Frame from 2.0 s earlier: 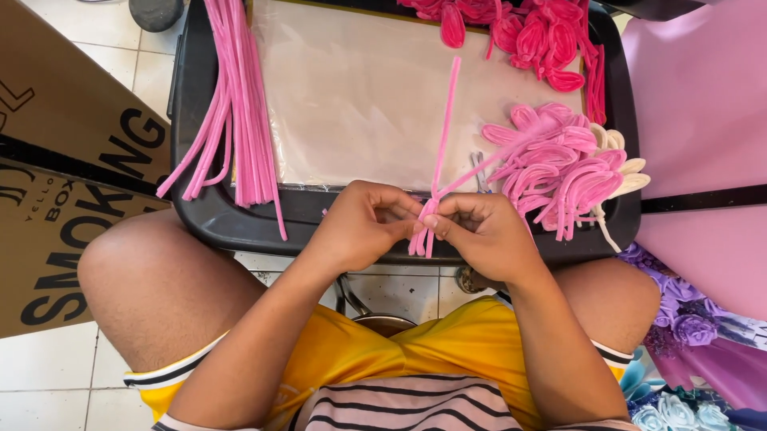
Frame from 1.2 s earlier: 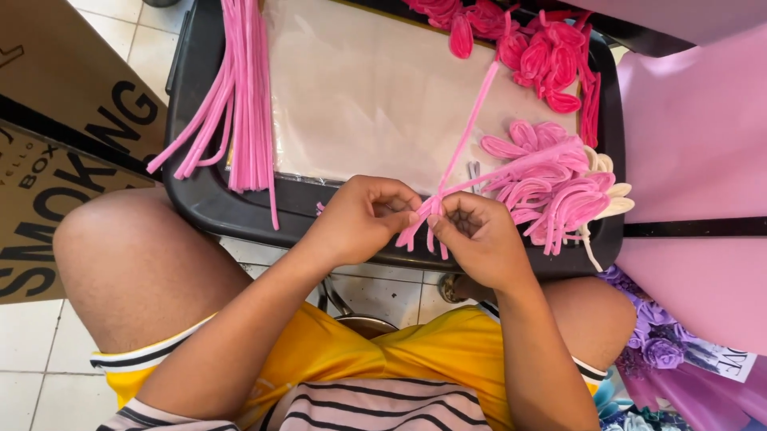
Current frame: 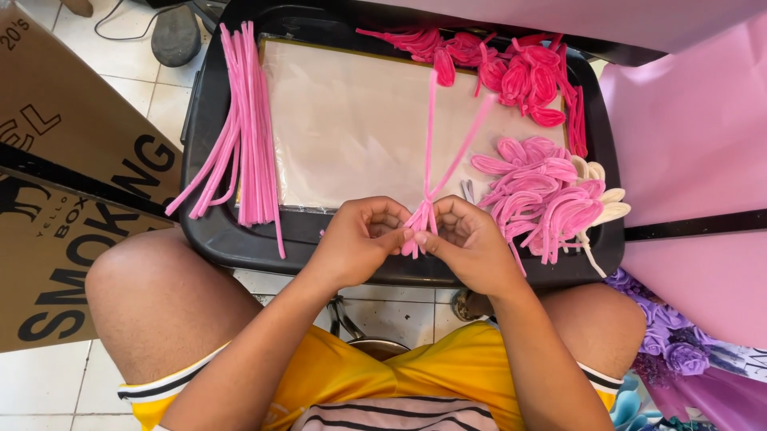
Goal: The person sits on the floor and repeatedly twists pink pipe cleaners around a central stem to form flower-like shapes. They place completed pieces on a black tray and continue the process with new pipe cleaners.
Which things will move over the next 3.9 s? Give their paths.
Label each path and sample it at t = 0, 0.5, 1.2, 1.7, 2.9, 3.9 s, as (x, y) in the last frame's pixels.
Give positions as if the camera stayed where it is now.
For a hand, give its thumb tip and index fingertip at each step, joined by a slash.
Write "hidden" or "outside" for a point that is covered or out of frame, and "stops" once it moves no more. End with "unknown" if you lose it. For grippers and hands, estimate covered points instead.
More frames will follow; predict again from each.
twisted pink pipe cleaner petal: (424, 211) (425, 209) (426, 216) (434, 217) (441, 235) (445, 243)
left hand: (409, 236)/(417, 225) (410, 236)/(415, 226) (418, 238)/(417, 223) (420, 241)/(426, 229) (429, 251)/(444, 258) (419, 263)/(430, 263)
right hand: (415, 235)/(423, 223) (422, 234)/(430, 217) (425, 233)/(417, 237) (427, 235)/(426, 235) (439, 236)/(434, 229) (444, 250)/(439, 253)

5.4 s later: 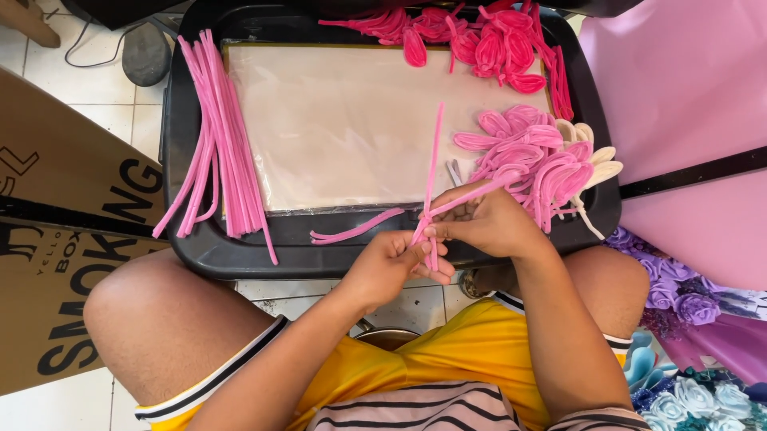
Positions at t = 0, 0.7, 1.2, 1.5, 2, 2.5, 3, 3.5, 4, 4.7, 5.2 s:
twisted pink pipe cleaner petal: (425, 221) (428, 219) (399, 199) (384, 202) (408, 217) (408, 219) (404, 231) (402, 225) (396, 215) (406, 218) (407, 216)
left hand: (428, 243)/(446, 252) (419, 230)/(429, 237) (399, 184)/(407, 188) (389, 195)/(394, 194) (409, 206)/(418, 205) (411, 213)/(422, 224) (399, 230)/(404, 256) (411, 225)/(419, 240) (401, 203)/(412, 219) (415, 224)/(417, 213) (406, 211)/(418, 210)
right hand: (426, 233)/(420, 215) (431, 215)/(429, 212) (396, 215)/(395, 198) (440, 187)/(431, 174) (415, 193)/(421, 218) (409, 201)/(418, 220) (397, 221)/(399, 226) (401, 210)/(405, 221) (398, 222)/(403, 215) (412, 216)/(411, 217) (413, 208)/(414, 209)

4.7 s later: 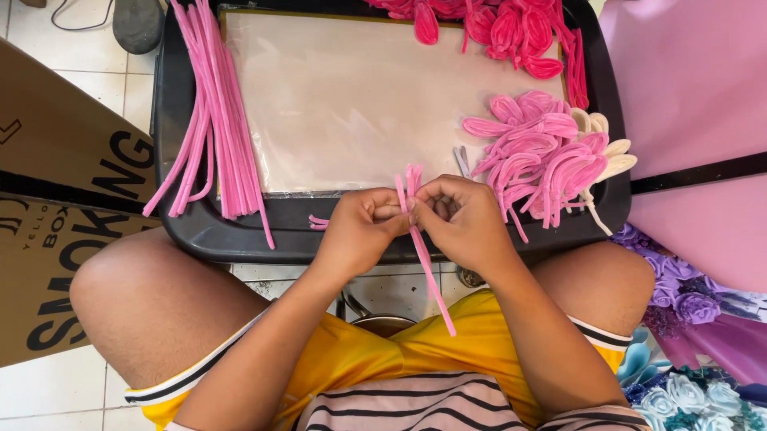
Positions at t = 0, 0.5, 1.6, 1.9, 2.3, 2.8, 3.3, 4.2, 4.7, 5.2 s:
twisted pink pipe cleaner petal: (410, 207) (411, 205) (416, 204) (412, 202) (412, 207) (417, 210) (416, 214) (407, 203) (387, 190) (400, 201)
left hand: (419, 213)/(422, 202) (411, 200)/(424, 199) (414, 203)/(415, 205) (422, 207)/(418, 204) (419, 218)/(417, 213) (419, 206)/(427, 215) (418, 208)/(428, 220) (416, 209)/(423, 212) (395, 192)/(406, 196) (405, 217)/(412, 219)
right hand: (417, 205)/(416, 207) (418, 196)/(420, 198) (420, 188)/(421, 184) (416, 189)/(419, 192) (416, 197)/(420, 207) (415, 188)/(426, 214) (413, 190)/(421, 215) (420, 190)/(420, 196) (409, 205)/(400, 199) (405, 200)/(399, 214)

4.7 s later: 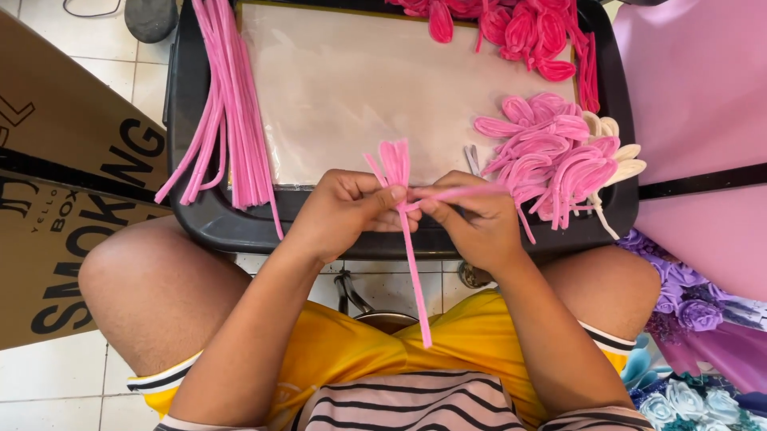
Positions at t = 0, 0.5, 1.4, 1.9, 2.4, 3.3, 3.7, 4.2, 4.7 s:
twisted pink pipe cleaner petal: (399, 186) (411, 197) (452, 177) (436, 186) (426, 199) (428, 205) (427, 207) (434, 217) (432, 210)
left hand: (408, 188)/(417, 193) (415, 213)/(422, 216) (442, 217)/(436, 176) (421, 196)/(423, 182) (426, 208)/(433, 225) (430, 215)/(442, 230) (430, 211)/(436, 237) (441, 247)/(450, 249) (436, 233)/(442, 234)
right hand: (421, 201)/(412, 195) (417, 197)/(410, 210) (467, 157)/(464, 177) (451, 168)/(446, 185) (431, 191)/(434, 214) (417, 189)/(427, 212) (429, 194)/(421, 200) (435, 208)/(433, 211) (421, 216)/(428, 222)

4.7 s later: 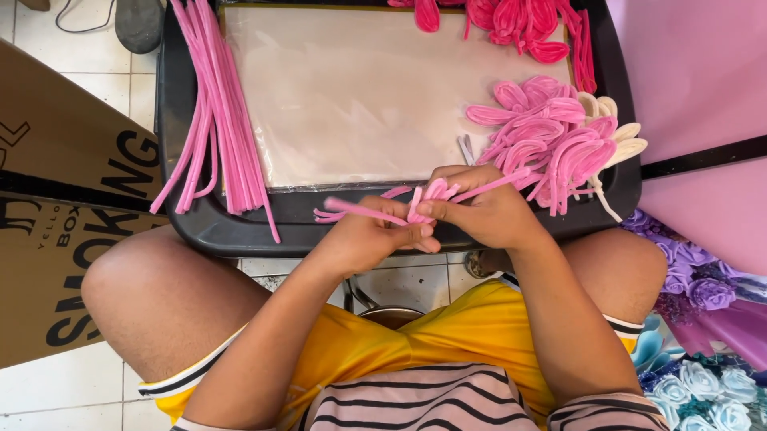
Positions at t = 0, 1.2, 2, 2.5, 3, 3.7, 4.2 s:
twisted pink pipe cleaner petal: (424, 204) (417, 172) (421, 178) (410, 204) (413, 200) (406, 208) (408, 206)
left hand: (431, 226)/(438, 226) (421, 192)/(436, 202) (417, 196)/(435, 217) (421, 237)/(426, 267) (413, 221)/(418, 245) (413, 194)/(413, 179) (409, 190)/(416, 192)
right hand: (412, 210)/(420, 215) (434, 192)/(428, 188) (425, 188)/(423, 197) (406, 212)/(406, 219) (405, 203)/(418, 218) (399, 207)/(408, 219) (410, 200)/(423, 221)

